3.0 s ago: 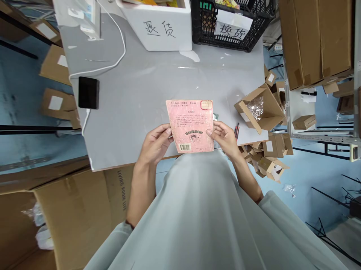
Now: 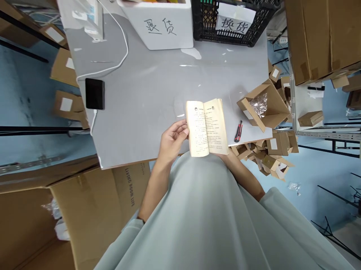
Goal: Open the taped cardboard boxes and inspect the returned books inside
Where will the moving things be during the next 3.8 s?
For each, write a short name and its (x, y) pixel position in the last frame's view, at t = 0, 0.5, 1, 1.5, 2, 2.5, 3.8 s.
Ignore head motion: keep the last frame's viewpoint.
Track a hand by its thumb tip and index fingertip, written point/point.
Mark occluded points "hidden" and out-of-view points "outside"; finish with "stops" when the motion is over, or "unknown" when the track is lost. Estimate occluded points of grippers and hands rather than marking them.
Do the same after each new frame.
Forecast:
pink paperback book: (206, 128) (204, 126) (205, 126) (208, 126) (215, 128) (209, 128) (171, 127)
left hand: (190, 129)/(189, 122) (177, 126)/(174, 120) (180, 126)/(177, 119) (191, 126)/(185, 120) (214, 129)/(208, 122) (210, 128)/(205, 125) (131, 126)/(169, 130)

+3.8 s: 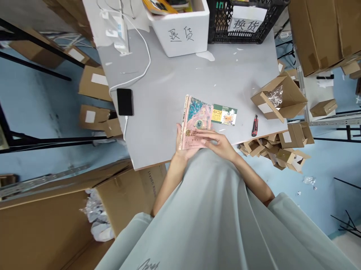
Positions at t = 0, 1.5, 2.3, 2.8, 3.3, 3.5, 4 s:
pink paperback book: (196, 124) outside stops
green and yellow book: (224, 115) (224, 115) (215, 114) (212, 113) (212, 118) (214, 119) (226, 109)
left hand: (178, 120)/(203, 123) (198, 92)/(194, 93) (215, 122)/(211, 123) (213, 122)/(210, 123) (210, 125)/(206, 126) (209, 128)/(207, 128) (209, 120)/(209, 118)
right hand: (200, 141)/(195, 137) (222, 89)/(220, 89) (223, 119)/(225, 119) (223, 115)/(224, 110) (220, 126)/(221, 124) (225, 124)/(225, 122) (240, 111)/(232, 107)

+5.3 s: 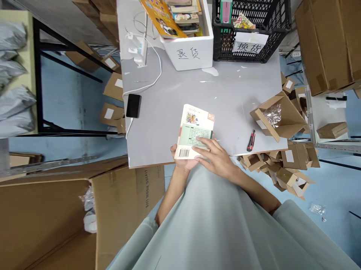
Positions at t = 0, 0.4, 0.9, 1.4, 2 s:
green and yellow book: (195, 133) (193, 135) (191, 139) (202, 138) (206, 136)
left hand: (174, 140)/(192, 128) (170, 138)/(193, 127) (172, 139)/(190, 127) (190, 137)/(196, 133) (198, 137)/(199, 136)
right hand: (197, 157)/(190, 149) (197, 160)/(191, 155) (200, 162)/(193, 156) (215, 142)/(214, 137) (217, 140)/(218, 136)

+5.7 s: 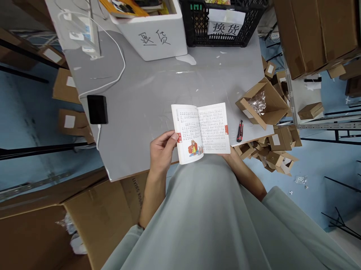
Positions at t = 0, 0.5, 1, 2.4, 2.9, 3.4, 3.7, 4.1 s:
green and yellow book: (201, 132) (200, 131) (199, 133) (202, 136) (203, 136) (201, 137) (193, 134) (192, 136)
left hand: (178, 134)/(180, 133) (176, 132)/(179, 133) (183, 133)/(184, 133) (186, 137)/(186, 134) (184, 136)/(184, 135) (184, 138)/(185, 135) (180, 137)/(183, 135) (176, 136)/(181, 136)

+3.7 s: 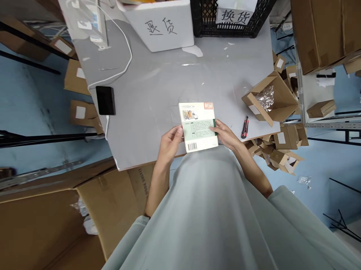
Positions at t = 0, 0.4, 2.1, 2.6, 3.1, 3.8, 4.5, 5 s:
green and yellow book: (199, 127) (200, 128) (202, 117) (192, 121) (198, 117) (184, 69) outside outside
left hand: (186, 129)/(188, 128) (181, 128)/(186, 129) (186, 148)/(196, 142) (167, 138)/(167, 122) (185, 128)/(182, 114) (175, 70)/(172, 65) (184, 102)/(181, 100) (223, 120)/(221, 117)

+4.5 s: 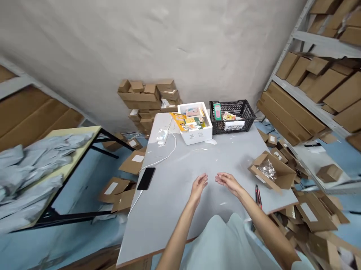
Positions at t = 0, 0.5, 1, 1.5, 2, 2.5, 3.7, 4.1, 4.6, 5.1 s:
small open cardboard box with plastic wrap: (271, 172) (271, 172) (277, 171) (312, 185) (336, 190) (342, 203) hidden hidden hidden hidden
left hand: (209, 176)/(207, 175) (238, 189)/(236, 186) (267, 174)/(264, 175) (295, 187)/(290, 187) (329, 189)/(318, 185) (287, 202)/(276, 209) outside unknown
right hand: (218, 176)/(218, 176) (280, 209)/(277, 208) (286, 178)/(285, 183) (324, 208)/(311, 210) (329, 197)/(326, 199) (302, 193)/(294, 193) outside outside unknown

